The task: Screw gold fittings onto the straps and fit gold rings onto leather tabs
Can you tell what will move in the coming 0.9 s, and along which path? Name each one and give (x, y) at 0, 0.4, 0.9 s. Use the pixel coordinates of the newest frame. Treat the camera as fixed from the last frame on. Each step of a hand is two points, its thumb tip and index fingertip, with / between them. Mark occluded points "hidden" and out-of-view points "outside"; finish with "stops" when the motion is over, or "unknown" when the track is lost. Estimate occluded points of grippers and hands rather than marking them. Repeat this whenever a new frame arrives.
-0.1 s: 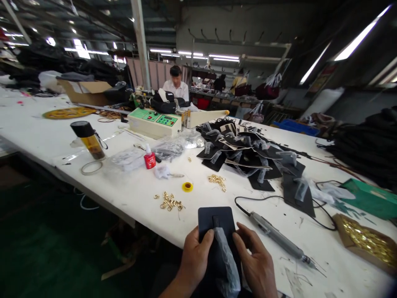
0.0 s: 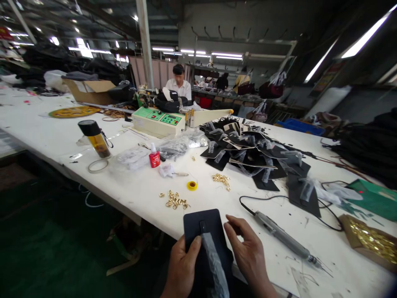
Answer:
black leather panel with plastic-wrapped handle: (209, 255) (156, 273) (158, 280)
left hand: (199, 235)/(203, 229) (146, 251)/(150, 239) (148, 255)/(154, 241)
right hand: (224, 225)/(222, 219) (184, 207)/(183, 207) (186, 208)/(185, 208)

